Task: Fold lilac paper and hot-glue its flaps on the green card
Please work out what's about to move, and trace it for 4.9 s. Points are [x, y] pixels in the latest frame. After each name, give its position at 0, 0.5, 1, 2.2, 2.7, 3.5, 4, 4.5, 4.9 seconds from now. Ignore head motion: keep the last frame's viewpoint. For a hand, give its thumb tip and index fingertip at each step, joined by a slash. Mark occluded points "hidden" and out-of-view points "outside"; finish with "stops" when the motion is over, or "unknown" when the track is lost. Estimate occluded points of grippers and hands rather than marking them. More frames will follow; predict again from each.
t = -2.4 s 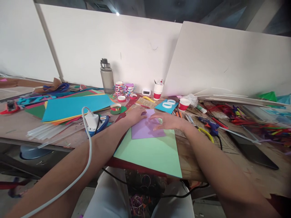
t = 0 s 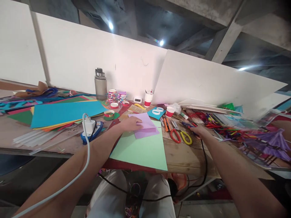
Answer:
blue hot glue gun: [186, 115] [184, 105] [164, 116] [162, 122] [160, 123] [151, 126] [158, 124] [160, 123] [163, 122]
left hand: [142, 127]/[140, 129] [139, 123]/[137, 121] [141, 123]/[139, 121] [142, 124]/[140, 122] [142, 124]/[140, 121] [144, 120]/[140, 126] [144, 121]/[139, 125] stops

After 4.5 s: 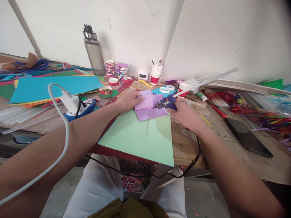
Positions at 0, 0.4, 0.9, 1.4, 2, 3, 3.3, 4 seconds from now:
blue hot glue gun: [167, 103] [172, 101] [174, 101] [176, 102] [171, 102] [165, 104] [160, 105] [162, 105]
right hand: [168, 109]/[167, 106] [172, 107]/[173, 106] [175, 106]/[176, 106] [177, 107]/[179, 107] [173, 108]/[176, 109] [166, 110]/[167, 110] [162, 111]/[162, 110] [164, 112]/[167, 114]

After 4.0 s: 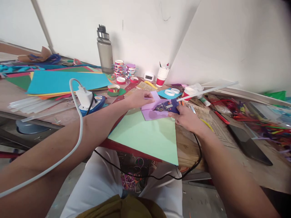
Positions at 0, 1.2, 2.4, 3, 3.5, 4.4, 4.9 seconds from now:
lilac paper sheet: [152, 106] [151, 112] [152, 106] [151, 103] [151, 104] [154, 106] [154, 106]
blue hot glue gun: [168, 107] [168, 107] [169, 106] [157, 107] [161, 108] [172, 107] [174, 106]
left hand: [154, 101]/[151, 102] [188, 98]/[187, 100] [149, 105]/[141, 105] [151, 102]/[143, 106] [150, 103]/[143, 106] stops
right hand: [169, 113]/[171, 115] [170, 113]/[173, 115] [170, 112]/[170, 111] [159, 114]/[159, 112] [163, 114]/[163, 112] [173, 112]/[175, 114] [176, 111]/[178, 113]

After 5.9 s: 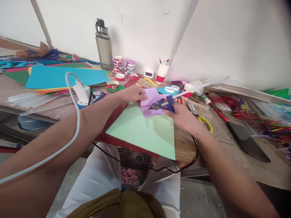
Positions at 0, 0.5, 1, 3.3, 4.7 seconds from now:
blue hot glue gun: [164, 105] [156, 104] [159, 105] [211, 111] [214, 115]
left hand: [147, 100]/[141, 102] [148, 100]/[142, 102] [148, 99]/[141, 102] [147, 110]/[150, 111] [153, 112]/[149, 99]
right hand: [164, 111]/[165, 110] [158, 111]/[159, 110] [160, 111]/[160, 109] [212, 108]/[216, 112] [148, 106]/[152, 98]

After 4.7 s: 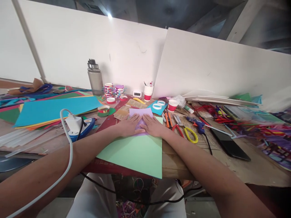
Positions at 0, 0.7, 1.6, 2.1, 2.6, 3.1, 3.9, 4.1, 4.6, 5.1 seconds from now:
left hand: [145, 130]/[140, 117] [148, 124]/[145, 115] [148, 134]/[143, 121] [143, 136]/[140, 121] [139, 119]/[137, 116] [138, 138]/[142, 129] [140, 138]/[143, 129] [140, 135]/[143, 128] [141, 134]/[141, 121] [141, 133]/[142, 126]
right hand: [140, 125]/[143, 116] [144, 126]/[144, 117] [146, 125]/[148, 116] [140, 130]/[142, 119] [141, 125]/[142, 117] [148, 137]/[145, 128] [148, 137]/[144, 129] [148, 134]/[143, 128] [145, 134]/[142, 126] [145, 133]/[143, 127]

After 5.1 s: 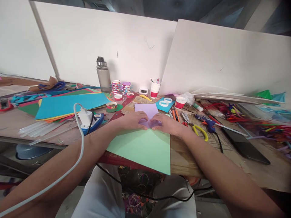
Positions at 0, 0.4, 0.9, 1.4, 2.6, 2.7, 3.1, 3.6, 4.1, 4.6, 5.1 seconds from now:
blue hot glue gun: [208, 123] [208, 123] [208, 123] [208, 123] [209, 118] [205, 115] [179, 93] [172, 109] [166, 115] [166, 116] [170, 114]
left hand: [148, 128]/[148, 122] [148, 124]/[146, 125] [147, 124]/[145, 124] [146, 122]/[144, 123] [147, 120]/[145, 122] [147, 120]/[145, 122] stops
right hand: [152, 129]/[150, 124] [153, 125]/[151, 125] [155, 122]/[155, 124] [157, 118]/[158, 120] [205, 121]/[209, 121] unknown

